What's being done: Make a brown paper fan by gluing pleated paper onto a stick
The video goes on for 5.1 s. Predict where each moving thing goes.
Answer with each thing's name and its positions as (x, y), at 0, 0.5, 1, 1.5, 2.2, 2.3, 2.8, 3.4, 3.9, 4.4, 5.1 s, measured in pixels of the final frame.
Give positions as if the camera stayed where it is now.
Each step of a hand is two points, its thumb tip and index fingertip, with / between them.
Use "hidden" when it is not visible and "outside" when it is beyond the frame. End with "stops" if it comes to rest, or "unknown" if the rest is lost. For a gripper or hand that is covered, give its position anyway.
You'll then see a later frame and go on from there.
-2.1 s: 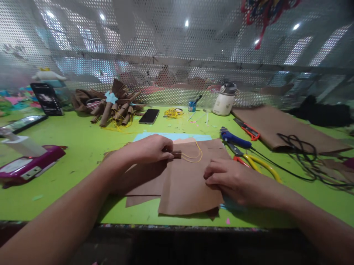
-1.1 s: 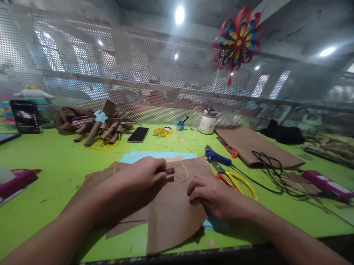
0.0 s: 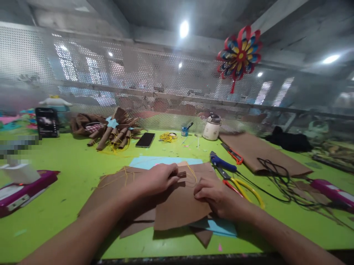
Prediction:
small brown paper roll with yellow string: (181, 175) (180, 173) (181, 170) (181, 170) (178, 169) (179, 169) (179, 168) (180, 170) (180, 170) (179, 167) (177, 165)
brown paper sheet: (181, 202) (181, 204) (178, 206) (181, 214) stops
blue hot glue gun: (220, 162) (220, 162) (220, 162) (220, 162) (220, 162) (220, 162) (220, 162) (220, 162) (220, 162) (221, 162) (228, 152)
left hand: (178, 178)/(175, 180) (179, 176)/(175, 179) (180, 175)/(177, 175) (180, 174)/(175, 174) (178, 172)/(173, 174) (178, 173)/(173, 174) (179, 173)/(174, 176) (179, 174)/(177, 176) (180, 174)/(176, 178) (178, 171)/(174, 175) (177, 170)/(172, 175)
right hand: (204, 199)/(197, 205) (210, 211)/(195, 210) (201, 214)/(193, 215) (206, 198)/(200, 192) (199, 213)/(195, 202) (199, 213)/(195, 201) (200, 212)/(194, 200) (200, 211)/(195, 200) (201, 209)/(196, 200) (220, 157)/(221, 163) (229, 156)/(230, 153)

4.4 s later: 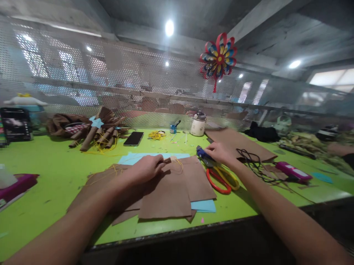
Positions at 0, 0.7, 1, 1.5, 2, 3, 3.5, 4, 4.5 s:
small brown paper roll with yellow string: (166, 161) (165, 159) (161, 155) (167, 163) (170, 169) stops
blue hot glue gun: (205, 155) (212, 146) (209, 145) (201, 145) (192, 156) stops
left hand: (166, 165)/(162, 169) (164, 164)/(160, 169) (162, 158)/(160, 166) (167, 166)/(164, 169) (170, 172)/(168, 175) (168, 174)/(166, 176) (170, 172)/(165, 178) stops
right hand: (203, 150)/(205, 155) (212, 150)/(213, 147) unknown

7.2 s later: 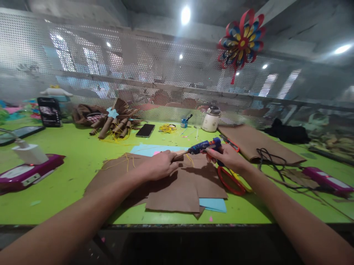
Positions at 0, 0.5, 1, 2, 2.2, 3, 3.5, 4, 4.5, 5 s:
right hand: (206, 150)/(208, 161) (206, 151)/(211, 162) (205, 153)/(212, 161) (205, 155)/(204, 157) (204, 155)/(204, 159) (205, 155)/(205, 158) (202, 156)/(207, 161) (202, 156)/(207, 162) (202, 157)/(205, 163) (208, 148)/(209, 148)

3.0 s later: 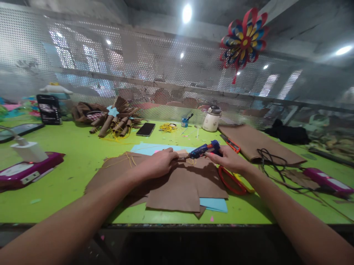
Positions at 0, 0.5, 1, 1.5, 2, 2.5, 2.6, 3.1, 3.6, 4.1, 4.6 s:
small brown paper roll with yellow string: (181, 160) (181, 160) (181, 162) (180, 162) (180, 161) (180, 154) stops
blue hot glue gun: (206, 149) (203, 151) (203, 151) (202, 152) (212, 143) (215, 151) (216, 152) (222, 151) (221, 156) (214, 161) (214, 161)
left hand: (180, 161)/(179, 163) (179, 162)/(177, 165) (179, 163)/(179, 165) (180, 162)/(181, 165) (181, 162)/(181, 164) (176, 158)/(179, 158) (175, 157)/(178, 158) (174, 158)/(177, 158) (176, 158)/(177, 160) (175, 157)/(175, 158) (173, 159)/(175, 159)
right hand: (207, 155)/(206, 158) (203, 156)/(208, 161) (203, 156)/(208, 162) (203, 157)/(206, 163) (209, 147)/(210, 148) (212, 162)/(217, 157) (214, 164)/(217, 159) (223, 158)/(225, 156) (226, 163)/(223, 157) (197, 196)/(189, 183) (189, 208)/(184, 206)

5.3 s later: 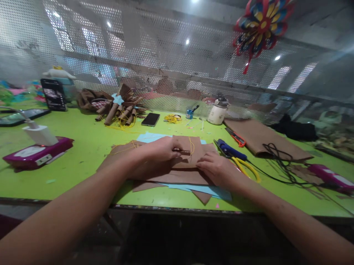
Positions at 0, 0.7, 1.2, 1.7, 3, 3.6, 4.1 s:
small brown paper roll with yellow string: (185, 152) (182, 154) (179, 156) (178, 156) (176, 165) hidden hidden
left hand: (180, 155)/(185, 155) (176, 158)/(175, 159) (175, 159)/(173, 160) (176, 159)/(172, 160) (172, 164)/(169, 169) (171, 165)/(169, 167) (174, 163)/(173, 169)
right hand: (201, 169)/(196, 172) (213, 157)/(211, 161) (240, 164)/(237, 168) (223, 158)/(218, 157) (196, 169)/(196, 174) (189, 159)/(193, 165) (189, 159)/(192, 163)

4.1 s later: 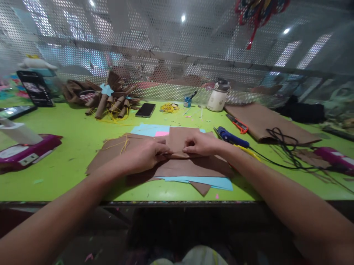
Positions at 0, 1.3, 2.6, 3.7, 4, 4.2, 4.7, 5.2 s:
left hand: (169, 156)/(169, 162) (174, 156)/(173, 159) (173, 150)/(169, 155) (173, 150)/(176, 146) (173, 148)/(173, 152) (172, 147)/(172, 151) (170, 144)/(168, 151) (174, 145)/(171, 148)
right hand: (185, 150)/(189, 154) (187, 156)/(189, 157) (196, 151)/(195, 152) (193, 150)/(192, 151) (192, 147)/(192, 149) (192, 146)/(189, 145) (191, 148)/(187, 150) (190, 145)/(187, 147)

